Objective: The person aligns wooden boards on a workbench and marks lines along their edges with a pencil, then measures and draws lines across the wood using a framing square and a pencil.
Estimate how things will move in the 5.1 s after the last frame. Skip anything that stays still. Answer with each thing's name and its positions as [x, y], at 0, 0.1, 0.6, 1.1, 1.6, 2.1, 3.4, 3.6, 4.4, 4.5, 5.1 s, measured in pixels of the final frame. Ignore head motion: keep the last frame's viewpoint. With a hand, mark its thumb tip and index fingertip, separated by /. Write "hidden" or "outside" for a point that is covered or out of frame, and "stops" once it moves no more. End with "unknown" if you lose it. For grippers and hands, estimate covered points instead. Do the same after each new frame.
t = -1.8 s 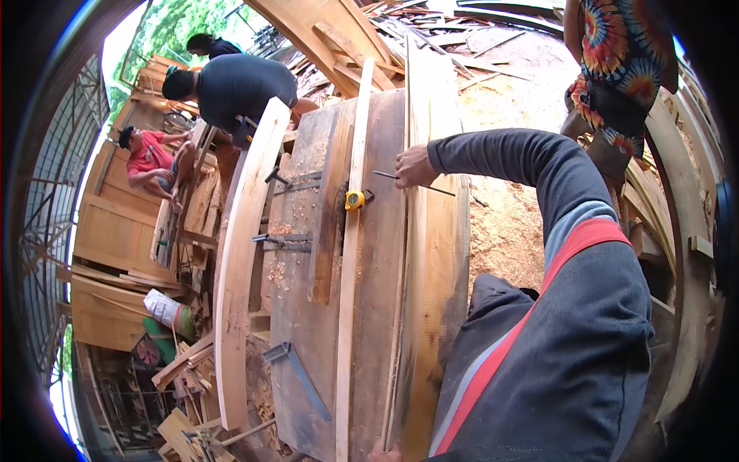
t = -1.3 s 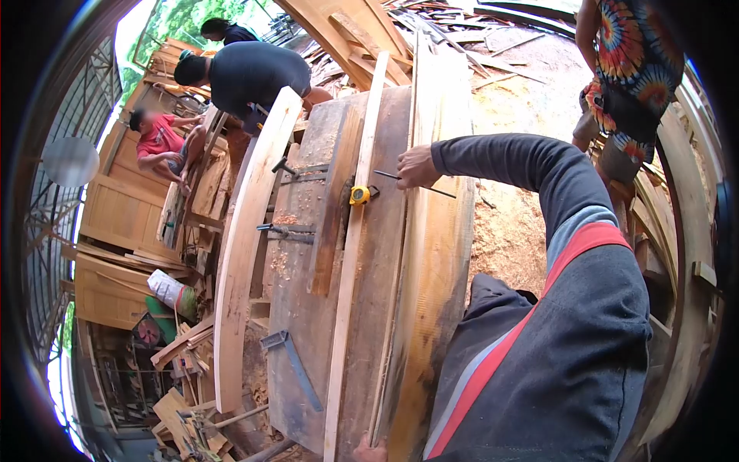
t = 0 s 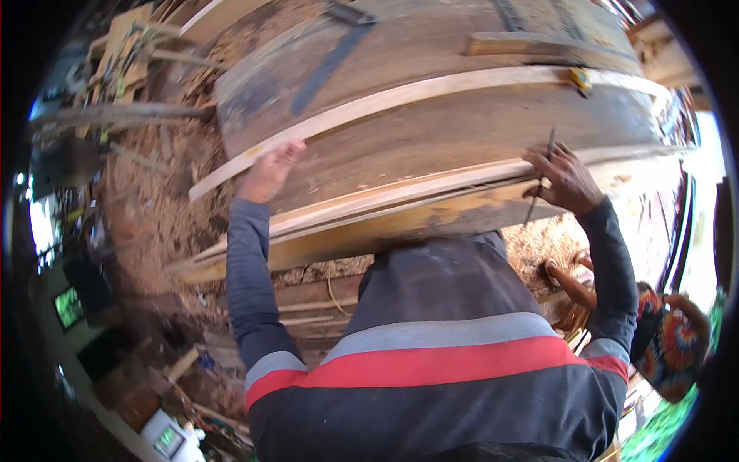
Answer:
dark pencil: [540, 179] [529, 181] [522, 182] [522, 179] [522, 177] [533, 176] [541, 176] [540, 176] [572, 225] [575, 245] [571, 333]
pale wooden board with dark patch: [410, 192] [389, 200] [355, 222] [390, 214] [389, 213] [383, 210] [363, 194] [360, 194] [424, 178] [419, 166] [602, 168]
left hand: [293, 155]/[298, 159] [195, 187]/[210, 175] [207, 254]/[209, 243] [201, 255]/[213, 241] [195, 261]/[212, 244] [201, 252]/[212, 237] [209, 250]/[212, 240] [207, 252]/[210, 240] [212, 243]/[206, 246] [198, 251]/[193, 251] [532, 154]/[523, 119]
right hand: [530, 192]/[532, 157] [518, 193]/[515, 162] [521, 183]/[509, 164] [525, 176]/[509, 161] [531, 175]/[510, 159] [527, 178]/[526, 155] [545, 174]/[534, 158] [544, 175]/[534, 158] [559, 216]/[576, 204] [565, 236]/[581, 228] [577, 329]/[577, 325]

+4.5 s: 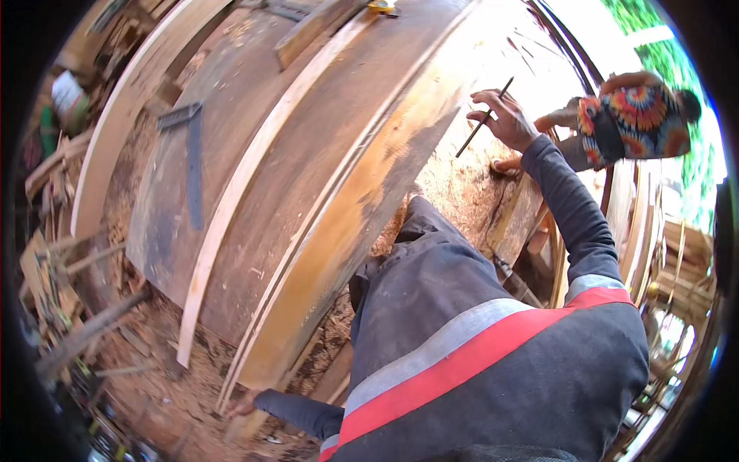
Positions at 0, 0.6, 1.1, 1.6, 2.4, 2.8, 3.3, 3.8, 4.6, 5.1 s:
dark pencil: [485, 117] [558, 186] [580, 141] [573, 44] outside stops
pale wooden board with dark patch: [326, 187] [451, 47] [451, 47] [464, 5] outside stops
left hand: [223, 402]/[220, 405] [362, 73]/[331, 57] outside [500, 6]/outside outside stops
right hand: [471, 118]/[477, 100] [560, 179]/[556, 177] [579, 130]/[573, 129] [566, 33]/[560, 33] outside outside stops

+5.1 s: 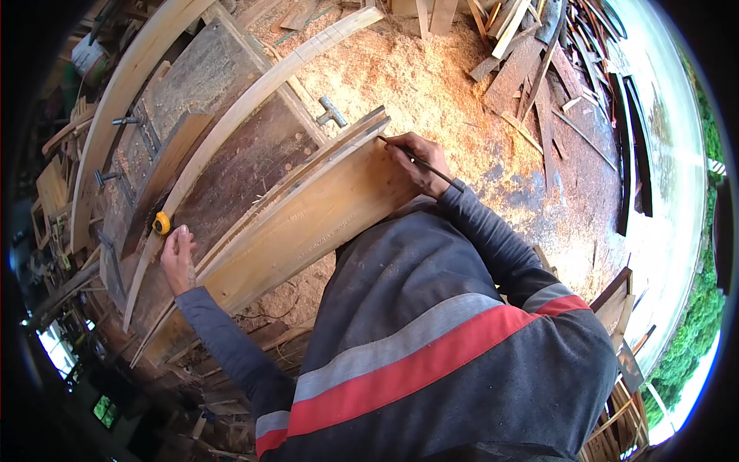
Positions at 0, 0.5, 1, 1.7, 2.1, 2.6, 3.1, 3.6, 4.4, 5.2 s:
dark pencil: [420, 163] [421, 164] [420, 163] [420, 164] [420, 165] [419, 163] [414, 164] [353, 266] [193, 349] [169, 356]
left hand: [182, 228]/[184, 227] [183, 227]/[185, 229] [183, 227]/[185, 229] [183, 228]/[185, 229] [181, 228]/[184, 229] [181, 228]/[183, 229] [182, 228]/[184, 230] [184, 230]/[180, 229] [206, 406]/[208, 401] [161, 392]/[161, 389]
right hand: [393, 150]/[391, 142] [394, 151]/[392, 144] [393, 150]/[392, 143] [393, 151]/[392, 144] [394, 152]/[391, 145] [393, 151]/[392, 145] [390, 162]/[389, 158] [327, 282]/[318, 281] [189, 353]/[189, 349] [169, 356]/[164, 353]

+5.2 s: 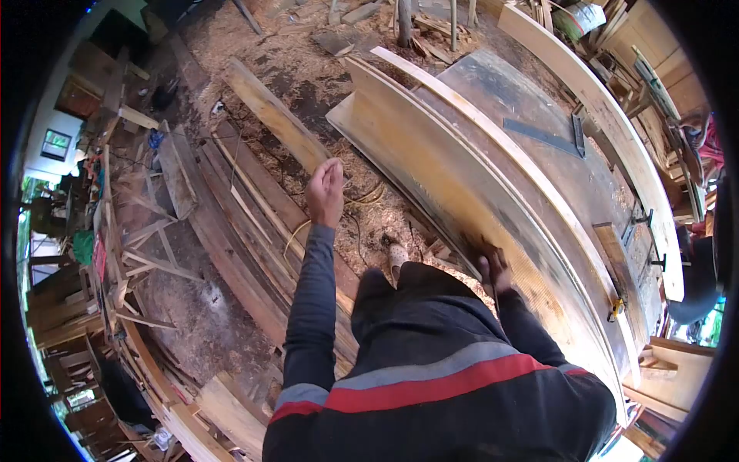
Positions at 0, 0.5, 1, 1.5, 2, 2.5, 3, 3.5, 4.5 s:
dark pencil: [491, 268] [391, 158] [369, 114] [368, 114] [367, 114] [366, 113] [367, 111] [368, 114] [587, 299]
pale wooden board with dark patch: [508, 194] [508, 194] [499, 215] [499, 230] [497, 231] [494, 234] [494, 238] [497, 229] [493, 260]
left hand: [338, 167]/[335, 161] [347, 106]/[352, 91] [347, 101]/[356, 91] [347, 102]/[357, 92] [347, 102]/[357, 93] [347, 101]/[358, 93] [348, 102]/[358, 94] [347, 102]/[357, 92] [444, 140]/[461, 122]
right hand: [482, 260]/[483, 245] [382, 146]/[381, 137] [362, 104]/[364, 99] [362, 101]/[365, 98] [363, 102]/[365, 98] [362, 102]/[364, 98] [362, 102]/[364, 97] [364, 102]/[365, 101] [573, 285]/[597, 284]

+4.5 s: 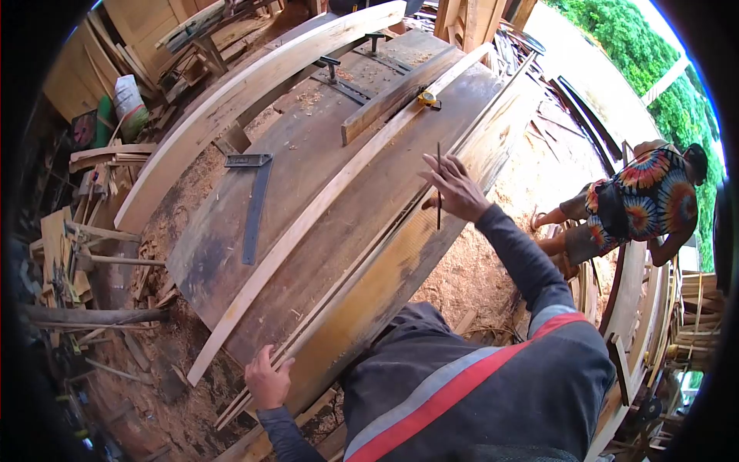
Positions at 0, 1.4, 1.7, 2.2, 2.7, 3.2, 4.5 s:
dark pencil: [439, 186] [399, 182] [447, 225] [480, 201] [550, 197] [531, 201] [525, 188]
metal framing square: [256, 199] [256, 199] [256, 199] [256, 199] [264, 183] [269, 169] [218, 219]
pale wooden board with dark patch: [381, 240] [489, 106] stops
left hand: [291, 361]/[268, 345] [267, 318]/[250, 300] [280, 293]/[262, 277] [336, 225]/[317, 208] [275, 211]/[259, 207] [280, 191]/[258, 191] [200, 191]/[185, 189]
right hand: [423, 204]/[422, 173] [389, 198]/[392, 180] [433, 235]/[438, 219] [472, 194]/[473, 184] [550, 186]/[551, 185] [533, 195]/[534, 195] [522, 183]/[522, 183]

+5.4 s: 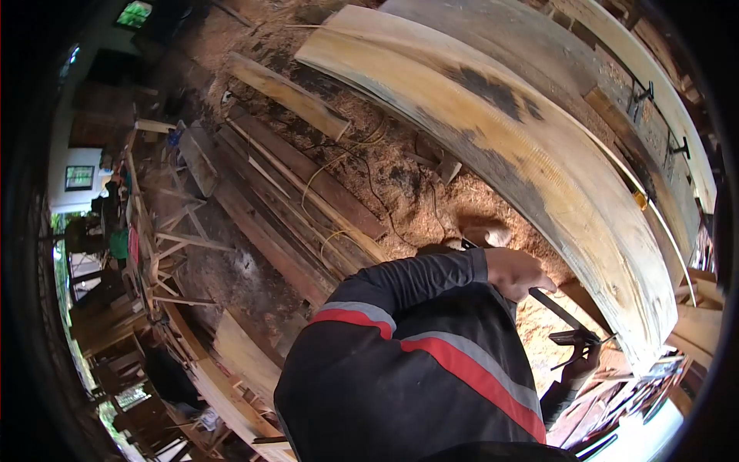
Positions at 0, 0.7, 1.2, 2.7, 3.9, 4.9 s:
dark pencil: [583, 353] [596, 404] [602, 394] [625, 389] [655, 379] [661, 371]
metal framing square: [557, 310] [633, 362] [638, 363] [653, 358] stops
left hand: [520, 291]/[556, 285] [646, 350]/[653, 353] [607, 381]/[623, 379] [624, 375]/[631, 378] stops
right hand: [580, 337]/[585, 333] [606, 395]/[607, 387] [611, 388]/[611, 381] [633, 382]/[630, 377] [659, 373]/[657, 369] [662, 367]/[660, 366]

